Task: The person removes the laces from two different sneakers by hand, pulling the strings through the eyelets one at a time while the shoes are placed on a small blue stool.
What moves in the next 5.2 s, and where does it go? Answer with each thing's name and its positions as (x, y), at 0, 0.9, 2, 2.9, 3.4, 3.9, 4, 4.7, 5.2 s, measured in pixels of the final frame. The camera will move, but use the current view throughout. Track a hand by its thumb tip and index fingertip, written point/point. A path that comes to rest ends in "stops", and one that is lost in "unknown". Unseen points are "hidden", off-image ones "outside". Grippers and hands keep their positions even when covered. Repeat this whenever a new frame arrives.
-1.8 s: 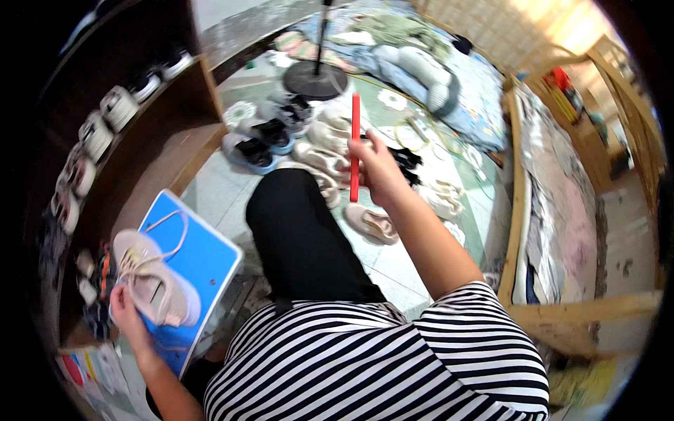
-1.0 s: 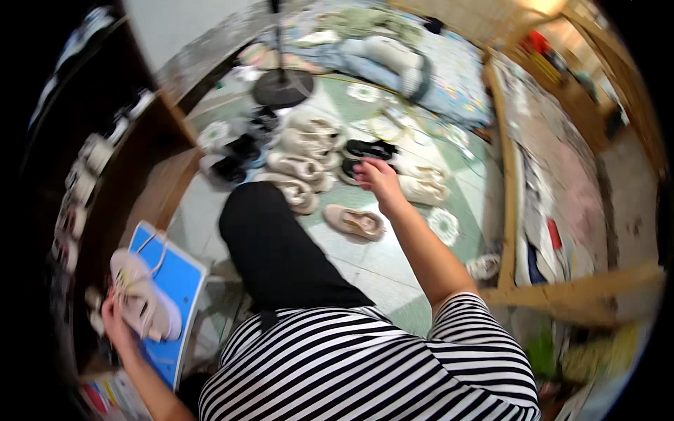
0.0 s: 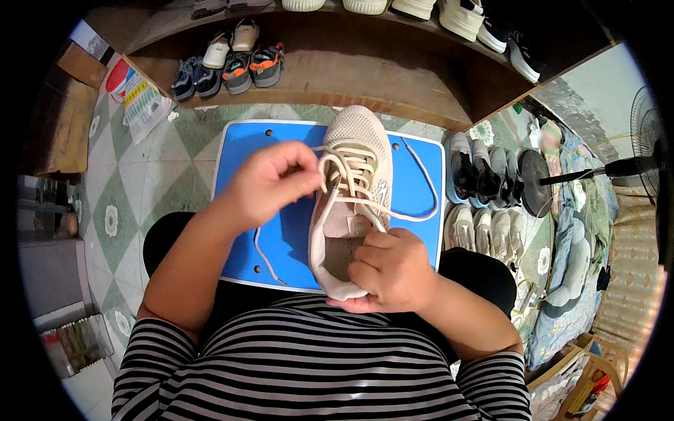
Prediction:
pale pink shoelace: (345, 172) (334, 163) (331, 164) (353, 171) (358, 177) (362, 177) (364, 177) (370, 177) (369, 176)
left hand: (317, 179)/(314, 177) (300, 149)/(302, 151) (293, 149)/(294, 141) (346, 225)/(358, 209) (342, 225)/(358, 217) (326, 219)/(347, 213) stops
right hand: (341, 298)/(367, 279) (346, 296)/(370, 280) (340, 299)/(366, 276) (375, 203)/(379, 198) (384, 196)/(385, 195) (391, 198)/(390, 196) (416, 180)/(413, 181) (434, 177)/(424, 177) (412, 189)/(408, 188)

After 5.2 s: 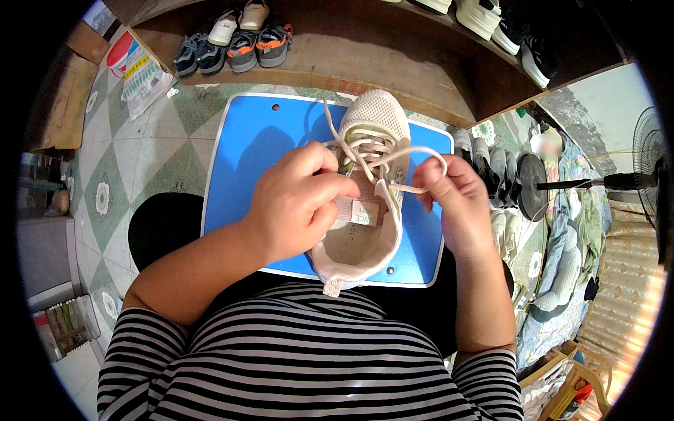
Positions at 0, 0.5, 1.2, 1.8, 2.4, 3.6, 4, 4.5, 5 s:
pale pink shoelace: (379, 157) (380, 158) (379, 158) (384, 161) (389, 159) (367, 158) (359, 155) (352, 150) (349, 145)
left hand: (325, 200)/(347, 193) (326, 200)/(349, 192) (325, 199)/(347, 191) (329, 198)/(353, 192) (325, 192)/(345, 187) (341, 162)/(339, 158) (333, 143)/(330, 145) (304, 117)/(306, 120) (315, 137)/(319, 134)
right hand: (423, 174)/(418, 173) (404, 183)/(397, 174) (403, 200)/(398, 170) (395, 210)/(376, 192) (487, 165)/(478, 154) (331, 286)/(334, 260) (333, 282)/(336, 260) stops

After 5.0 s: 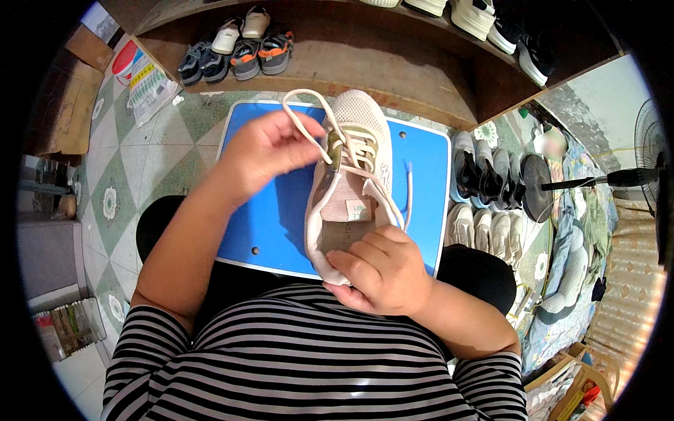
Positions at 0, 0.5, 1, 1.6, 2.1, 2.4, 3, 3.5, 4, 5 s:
pale pink knit sneaker: (351, 186) (349, 187) (351, 187) (350, 188) (350, 190) (352, 191) (356, 195) stops
pale pink shoelace: (345, 147) (342, 145) (340, 139) (339, 140) (333, 131) (349, 142) (356, 151) (363, 156) (366, 156) (374, 158)
left hand: (312, 140)/(316, 137) (320, 155)/(320, 149) (297, 121)/(298, 120) (313, 140)/(315, 137) (285, 111)/(292, 127) (353, 214)/(356, 182) (336, 211)/(364, 202) (340, 212)/(365, 206) (339, 210)/(362, 203) (333, 208)/(357, 203)
right hand: (335, 282)/(336, 259) (335, 283)/(336, 258) (337, 283)/(338, 258) (337, 284)/(337, 259) (342, 280)/(349, 257) (369, 175)/(372, 172) (408, 146)/(409, 148) (383, 182)/(388, 177) (386, 185)/(386, 179) (392, 183)/(392, 171)

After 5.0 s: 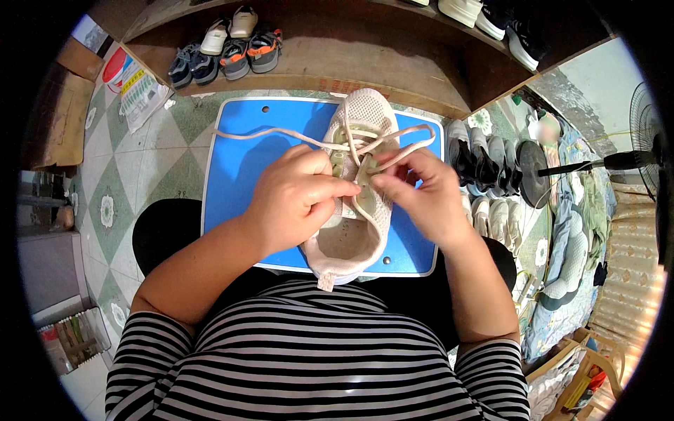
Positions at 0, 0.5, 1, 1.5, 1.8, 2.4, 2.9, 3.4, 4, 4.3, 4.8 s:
pale pink shoelace: (365, 146) (365, 147) (366, 147) (366, 151) (367, 151) (368, 146) (360, 144) (350, 146) (346, 139) stops
left hand: (327, 198)/(351, 193) (326, 197)/(351, 191) (328, 197)/(350, 192) (324, 194)/(352, 190) (325, 194)/(352, 191) (339, 166)/(332, 161) (339, 132)/(331, 125) (330, 143)/(328, 138) (320, 129)/(318, 130) (325, 136)/(327, 134) (321, 135)/(326, 135)
right hand: (385, 171)/(385, 159) (439, 142)/(434, 144) (381, 174)/(382, 166) (411, 155)/(409, 142) (387, 169)/(388, 162) (412, 183)/(417, 193) (318, 284)/(345, 269) stops

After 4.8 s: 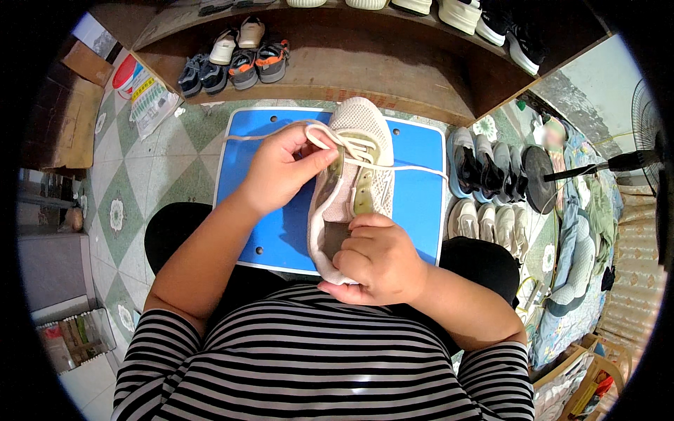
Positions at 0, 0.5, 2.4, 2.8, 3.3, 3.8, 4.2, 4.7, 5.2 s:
pale pink shoelace: (349, 148) (346, 149) (331, 141) (329, 143) (317, 128) (347, 148) (347, 155) stops
left hand: (327, 143)/(332, 143) (326, 155)/(327, 145) (296, 117)/(300, 121) (328, 151)/(329, 143) (240, 95)/(254, 100) (358, 233)/(367, 208) (353, 214)/(364, 209) (351, 210)/(360, 210) (350, 207)/(358, 210)
right hand: (327, 285)/(353, 271) (326, 285)/(352, 272) (329, 285)/(354, 270) (328, 285)/(354, 271) (328, 287)/(352, 271) (377, 169)/(383, 161) (375, 165)/(379, 164) (387, 177)/(390, 171) (394, 164)/(395, 159)

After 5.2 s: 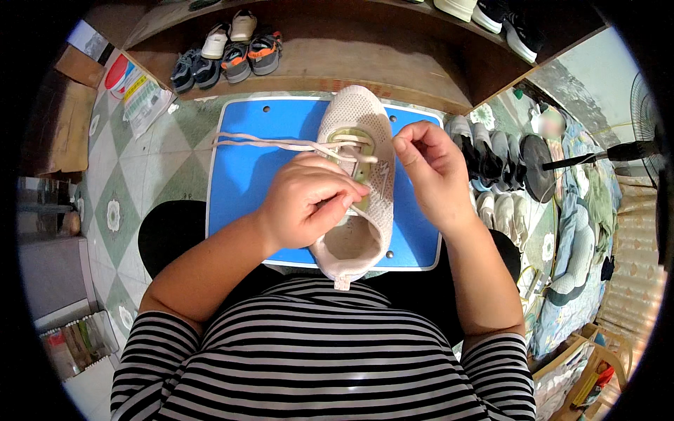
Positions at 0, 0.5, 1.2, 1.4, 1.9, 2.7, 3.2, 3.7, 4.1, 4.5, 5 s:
pale pink shoelace: (343, 151) (348, 144) (348, 155) (352, 154) (359, 158) (364, 160) (366, 167) (394, 202) (360, 154) (350, 153) (340, 143)
left hand: (345, 197)/(354, 200) (346, 198)/(354, 200) (347, 197)/(353, 199) (347, 197)/(355, 198) (349, 198)/(354, 200) (349, 197)/(355, 199) (349, 196)/(353, 198) (349, 195)/(352, 196) (337, 142)/(334, 131) (329, 111)/(325, 104) (311, 111)/(307, 111)
right hand: (389, 151)/(390, 145) (388, 152)/(392, 141) (373, 166)/(378, 150) (380, 160)/(384, 153) (379, 161)/(380, 152) (415, 132)/(416, 132) (397, 147)/(397, 143) (520, 131)/(518, 126) (418, 202)/(403, 186) (325, 288)/(323, 254) (325, 283)/(328, 254)

